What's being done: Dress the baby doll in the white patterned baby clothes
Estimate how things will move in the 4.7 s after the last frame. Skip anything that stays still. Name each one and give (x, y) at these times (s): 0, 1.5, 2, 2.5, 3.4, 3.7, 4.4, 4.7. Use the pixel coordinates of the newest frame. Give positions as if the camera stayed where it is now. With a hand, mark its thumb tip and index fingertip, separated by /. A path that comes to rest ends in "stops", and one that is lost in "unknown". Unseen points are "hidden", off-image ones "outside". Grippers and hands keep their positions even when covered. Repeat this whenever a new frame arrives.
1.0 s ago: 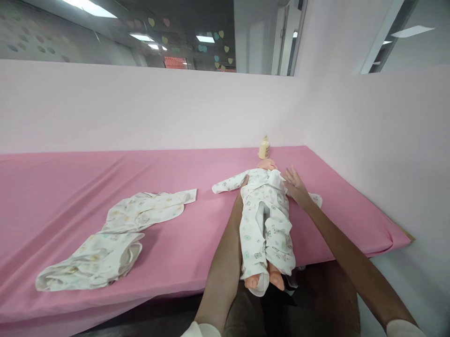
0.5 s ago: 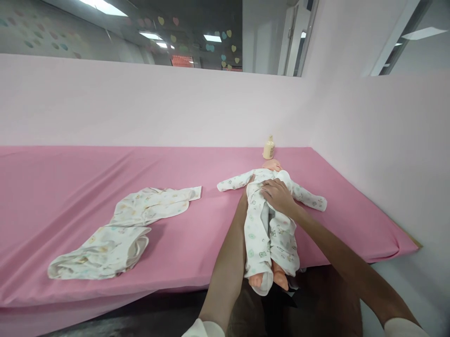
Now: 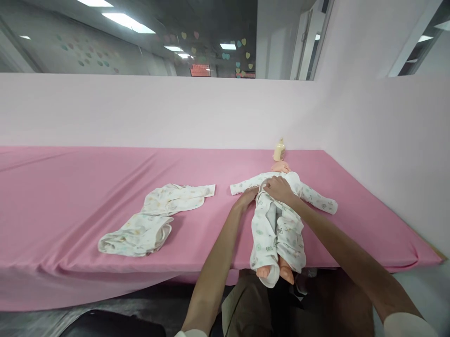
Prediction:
baby doll: (278, 201) (279, 201) (280, 202) (281, 203) (288, 205) stops
white green-patterned baby shirt: (281, 185) (283, 185) (283, 187) (282, 189) (286, 187) (288, 194) (282, 195) (282, 196)

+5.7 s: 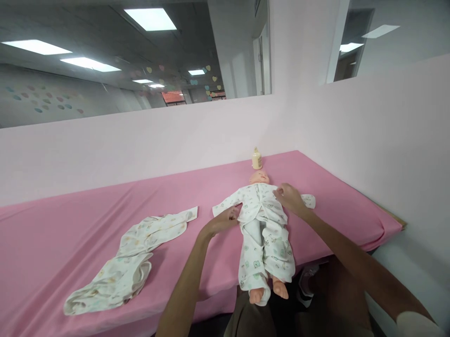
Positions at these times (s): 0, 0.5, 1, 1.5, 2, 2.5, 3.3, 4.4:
right hand: (276, 191)/(277, 195) (263, 184)/(261, 185) (264, 185)/(262, 187) (263, 185)/(262, 189) (258, 193)/(260, 190) (263, 193)/(262, 194) (262, 191)/(262, 196) (261, 203)/(260, 206)

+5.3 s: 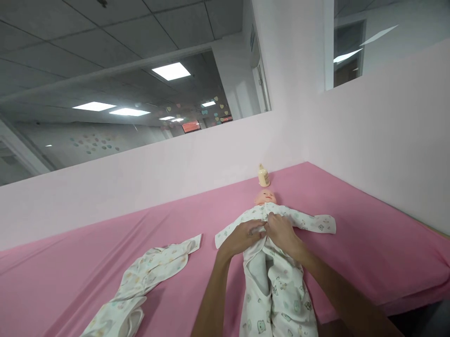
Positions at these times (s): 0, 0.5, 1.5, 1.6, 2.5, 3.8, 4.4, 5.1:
baby doll: (269, 242) (269, 242) (269, 242) (269, 242) (269, 242) (273, 236) (278, 237) (279, 237)
white green-patterned baby shirt: (267, 223) (267, 221) (267, 223) (267, 224) (266, 223) (289, 223) (245, 236) (244, 239)
left hand: (265, 234)/(269, 230) (260, 226)/(265, 229) (258, 228)/(264, 229) (259, 228)/(263, 229) (258, 227)/(261, 229) (232, 217)/(234, 223) (225, 229)/(226, 233) (226, 230)/(227, 231)
right hand: (270, 224)/(270, 225) (271, 225)/(270, 230) (269, 228)/(271, 230) (268, 228)/(271, 231) (270, 229)/(276, 230) (247, 229)/(243, 222) (247, 226)/(247, 209) (238, 226)/(236, 224)

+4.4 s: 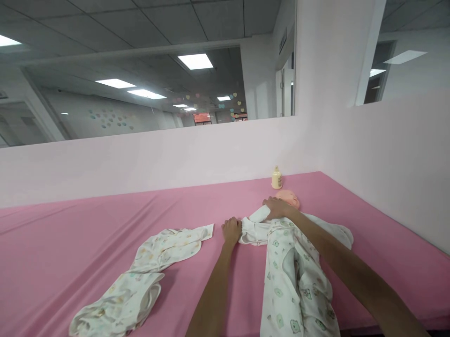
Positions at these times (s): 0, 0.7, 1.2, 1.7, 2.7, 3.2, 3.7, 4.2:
white green-patterned baby shirt: (257, 232) (256, 234) (257, 237) (320, 235) (329, 230) (333, 239) (339, 240) (336, 242)
left hand: (238, 222)/(238, 226) (239, 222)/(238, 224) (241, 225)/(240, 223) (226, 214)/(226, 210) (304, 224)/(307, 217) (324, 232)/(325, 224) (325, 229)/(321, 219) (327, 225)/(320, 217)
right hand: (264, 222)/(263, 206) (253, 221)/(251, 219) (244, 228)/(244, 220) (323, 208)/(327, 208) (377, 211)/(371, 213) (330, 222)/(331, 224) (346, 222)/(348, 227) (340, 226)/(341, 223)

